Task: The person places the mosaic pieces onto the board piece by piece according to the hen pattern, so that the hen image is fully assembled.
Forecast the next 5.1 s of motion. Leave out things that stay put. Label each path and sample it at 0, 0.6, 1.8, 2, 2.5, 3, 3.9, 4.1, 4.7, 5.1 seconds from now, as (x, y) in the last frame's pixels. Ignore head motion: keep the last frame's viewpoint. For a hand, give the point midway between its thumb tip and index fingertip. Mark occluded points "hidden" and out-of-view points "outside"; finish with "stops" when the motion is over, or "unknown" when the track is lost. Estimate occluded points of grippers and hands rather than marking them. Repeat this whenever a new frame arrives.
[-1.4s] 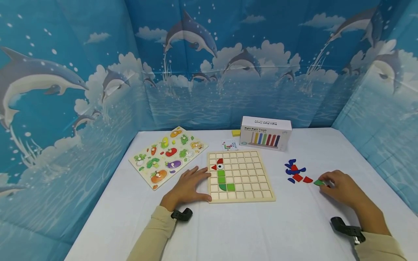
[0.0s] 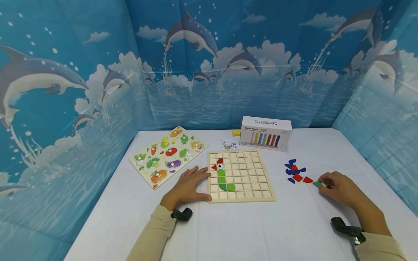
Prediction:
green quarter-circle mosaic piece: (317, 184) (317, 184) (267, 180) (258, 181) (242, 185) (240, 186) stops
right hand: (325, 186) (325, 187) (273, 182) (264, 183) (248, 186) (245, 187) (246, 185) (246, 185) (266, 178) (295, 181)

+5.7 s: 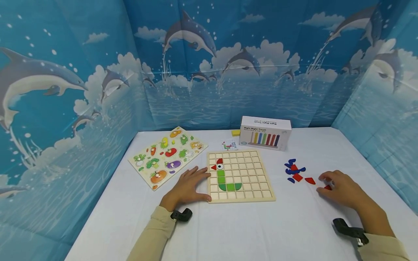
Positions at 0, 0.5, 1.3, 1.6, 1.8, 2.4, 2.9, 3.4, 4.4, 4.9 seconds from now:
red triangle mosaic piece: (328, 188) (328, 188) (327, 187) (327, 187) (327, 188) (325, 187) (316, 186) (302, 182) (252, 184) (238, 191)
right hand: (324, 186) (334, 189) (332, 188) (333, 189) (333, 189) (332, 189) (322, 188) (306, 185) (258, 185) (244, 191)

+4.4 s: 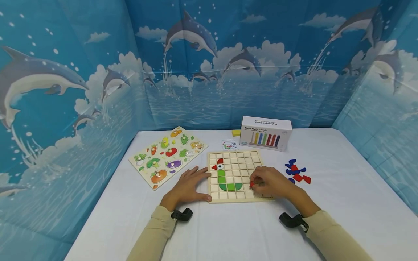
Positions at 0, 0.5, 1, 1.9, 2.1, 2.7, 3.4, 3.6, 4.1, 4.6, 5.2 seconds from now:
red triangle mosaic piece: (252, 184) (238, 191) (232, 195) stops
right hand: (258, 186) (244, 191) (238, 194) (239, 196) (239, 196) (241, 194) (286, 180) (304, 180) (315, 182) stops

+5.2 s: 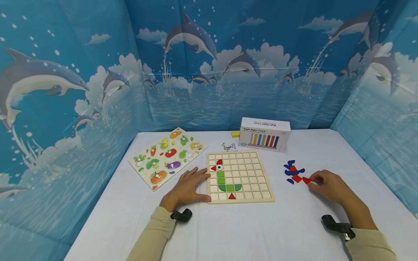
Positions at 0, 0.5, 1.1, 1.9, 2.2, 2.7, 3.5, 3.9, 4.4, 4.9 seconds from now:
red quarter-circle mosaic piece: (306, 181) (306, 181) (296, 179) (264, 176) (250, 175) (233, 179) stops
right hand: (316, 185) (315, 185) (303, 183) (273, 178) (258, 178) (241, 180) stops

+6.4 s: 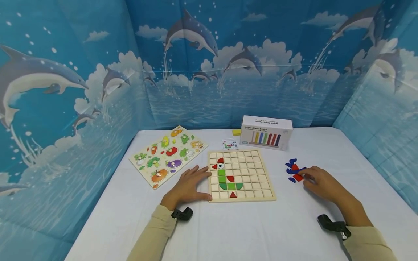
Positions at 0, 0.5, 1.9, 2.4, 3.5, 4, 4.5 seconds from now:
red square mosaic piece: (298, 177) (299, 179) (300, 180) (291, 177) (241, 176) (239, 178) (239, 178)
right hand: (306, 180) (307, 181) (308, 182) (299, 180) (250, 176) (248, 178) (247, 178)

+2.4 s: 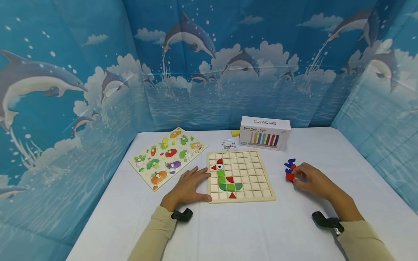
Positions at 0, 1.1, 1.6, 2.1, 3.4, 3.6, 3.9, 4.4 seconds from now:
red square mosaic piece: (290, 177) (240, 176) (238, 178) stops
right hand: (298, 179) (250, 177) (247, 178) stops

